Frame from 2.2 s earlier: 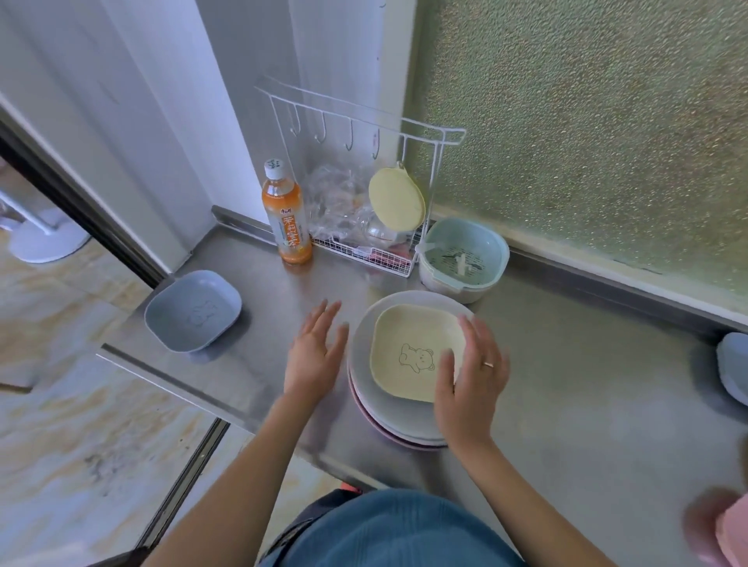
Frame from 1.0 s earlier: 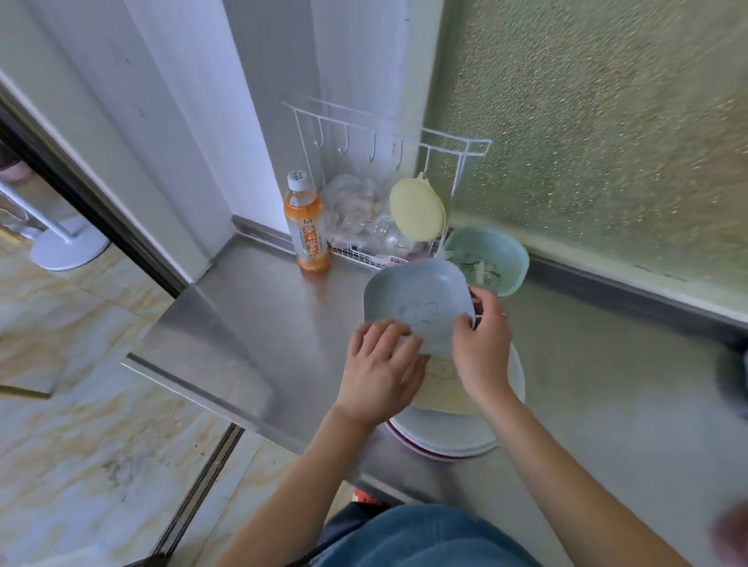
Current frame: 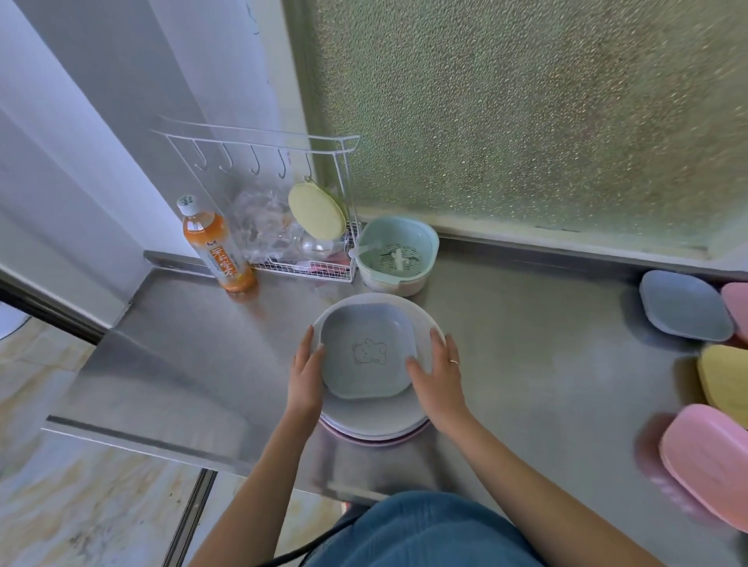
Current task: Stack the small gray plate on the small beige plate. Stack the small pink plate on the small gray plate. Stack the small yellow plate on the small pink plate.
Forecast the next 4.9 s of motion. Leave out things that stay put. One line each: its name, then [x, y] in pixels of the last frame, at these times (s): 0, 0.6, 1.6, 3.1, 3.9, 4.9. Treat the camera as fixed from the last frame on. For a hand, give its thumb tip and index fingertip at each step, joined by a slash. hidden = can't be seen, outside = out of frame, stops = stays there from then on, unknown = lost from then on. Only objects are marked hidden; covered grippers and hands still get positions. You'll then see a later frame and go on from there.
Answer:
small gray square plate: [368, 350] [516, 357] [583, 364] hidden hidden hidden
small pink square plate: [708, 462] [708, 462] [686, 463] [572, 363] [580, 364] hidden
small yellow square plate: [727, 379] [727, 379] [727, 379] [727, 379] [733, 386] [587, 363]
stack of large round plates: [375, 372] [510, 377] [577, 384] stops
left hand: [322, 345]/[313, 325] [467, 340]/[457, 316] [552, 362]/[532, 339] [540, 357]/[528, 331] [540, 356]/[529, 333] [547, 354]/[545, 333]
right hand: [410, 355]/[432, 326] [558, 373]/[573, 352] outside [614, 337]/[598, 310] [743, 423]/[728, 419] [648, 394]/[639, 355]

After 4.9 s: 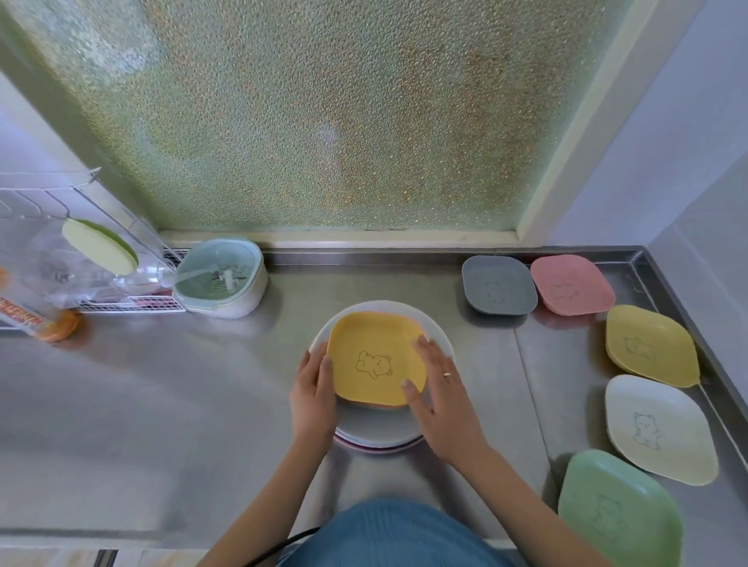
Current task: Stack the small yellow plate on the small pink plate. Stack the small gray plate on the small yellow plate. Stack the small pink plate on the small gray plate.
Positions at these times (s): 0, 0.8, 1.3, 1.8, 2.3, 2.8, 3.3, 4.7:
small yellow square plate: [376, 358] [379, 354] [405, 321] [405, 321] hidden hidden hidden hidden
small gray square plate: [499, 285] [499, 285] [498, 280] [500, 284] [406, 323] [401, 323] [403, 325] hidden
small pink square plate: [572, 284] [572, 284] [572, 284] [572, 284] [572, 284] [572, 284] [572, 284] [446, 311]
stack of large round plates: [381, 379] [385, 366] [418, 310] stops
left hand: [325, 356]/[330, 335] [329, 348]/[317, 333] [363, 324]/[345, 307] [358, 328]/[341, 308] [357, 315]/[352, 313] [364, 319]/[355, 295] [347, 325]/[332, 311] [394, 286]/[395, 277]
right hand: [404, 380]/[409, 342] [439, 368]/[449, 352] [490, 309]/[501, 294] [493, 304]/[487, 299] [389, 363]/[376, 354] [428, 325]/[442, 295] [489, 307]/[499, 286] [466, 354]/[452, 350]

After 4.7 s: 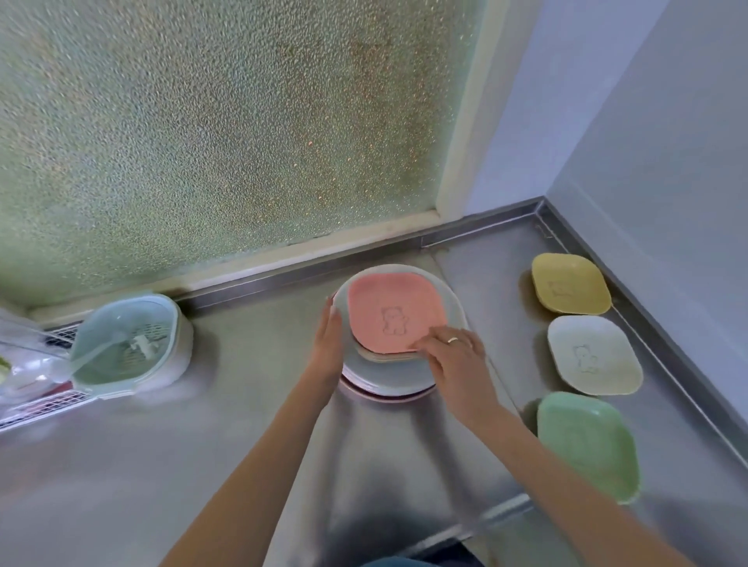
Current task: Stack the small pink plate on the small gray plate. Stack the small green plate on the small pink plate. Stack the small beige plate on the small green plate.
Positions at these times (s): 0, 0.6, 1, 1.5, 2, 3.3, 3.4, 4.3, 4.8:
small green square plate: [589, 443] [589, 443] [575, 430] [497, 308] [481, 314] [541, 355] [541, 355] hidden hidden
small beige square plate: [594, 354] [594, 354] [594, 354] [594, 354] [594, 354] [525, 274] [493, 294] [474, 323] [472, 322]
left hand: [339, 304]/[337, 291] [343, 320]/[332, 305] [346, 344]/[323, 311] [359, 353]/[336, 317] [402, 366]/[383, 325] [416, 364]/[395, 322] [416, 364]/[394, 324] [422, 317]/[415, 295] [428, 322]/[430, 308]
right hand: [428, 350]/[414, 350] [520, 409]/[551, 391] [524, 422]/[525, 398] [486, 364]/[466, 333] [473, 371]/[443, 359] [510, 334]/[482, 308] [484, 345]/[448, 327] [509, 322]/[507, 299] [534, 311]/[541, 290]

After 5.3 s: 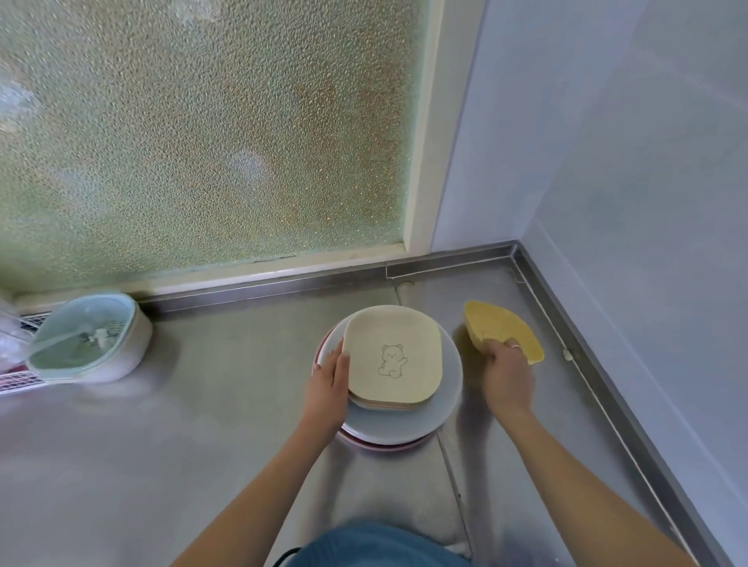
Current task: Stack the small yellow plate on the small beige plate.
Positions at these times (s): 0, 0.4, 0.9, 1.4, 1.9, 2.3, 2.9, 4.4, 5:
small yellow square plate: [504, 330] [433, 302] [390, 353] [390, 354] [392, 353] [387, 352] [249, 346] [165, 325] [172, 325]
stack of large round plates: [388, 381] [388, 381] [388, 381] [388, 381] [387, 380] [385, 377] [259, 372] [173, 355] [173, 355]
left hand: [344, 351]/[353, 341] [346, 352]/[356, 337] [335, 356]/[354, 352] [344, 348]/[343, 321] [325, 376]/[325, 348] [322, 374]/[319, 351] [189, 379]/[188, 367] [111, 365]/[94, 346] [126, 324]/[120, 307]
right hand: [495, 352]/[484, 356] [415, 349]/[401, 327] [350, 377]/[344, 360] [436, 354]/[446, 323] [458, 371]/[446, 369] [453, 367]/[446, 362] [323, 345]/[318, 342] [243, 299]/[257, 281] [221, 316]/[228, 315]

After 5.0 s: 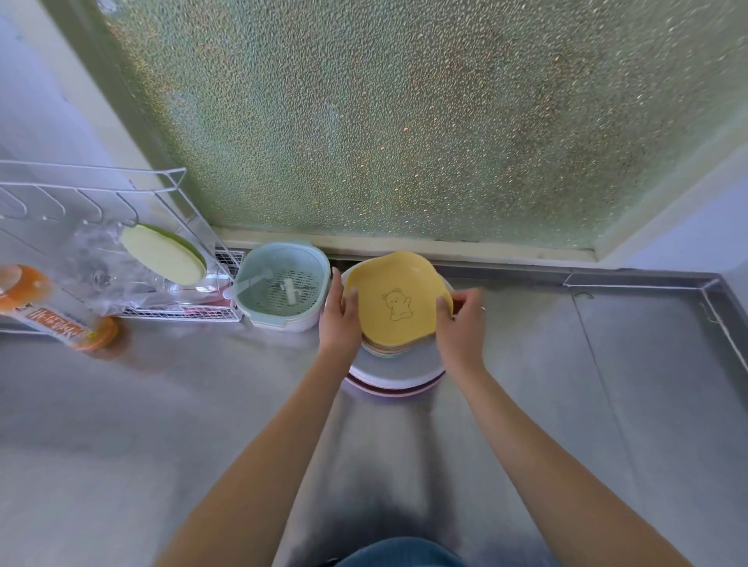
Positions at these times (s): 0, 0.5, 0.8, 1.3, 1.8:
left hand: [354, 288]/[337, 267] [349, 287]/[355, 267] [353, 271]/[358, 259] [355, 272]/[362, 262] [349, 277]/[350, 266]
right hand: [443, 299]/[449, 300] [448, 293]/[443, 278] [445, 278]/[439, 260] [445, 285]/[435, 267] [450, 299]/[447, 280]

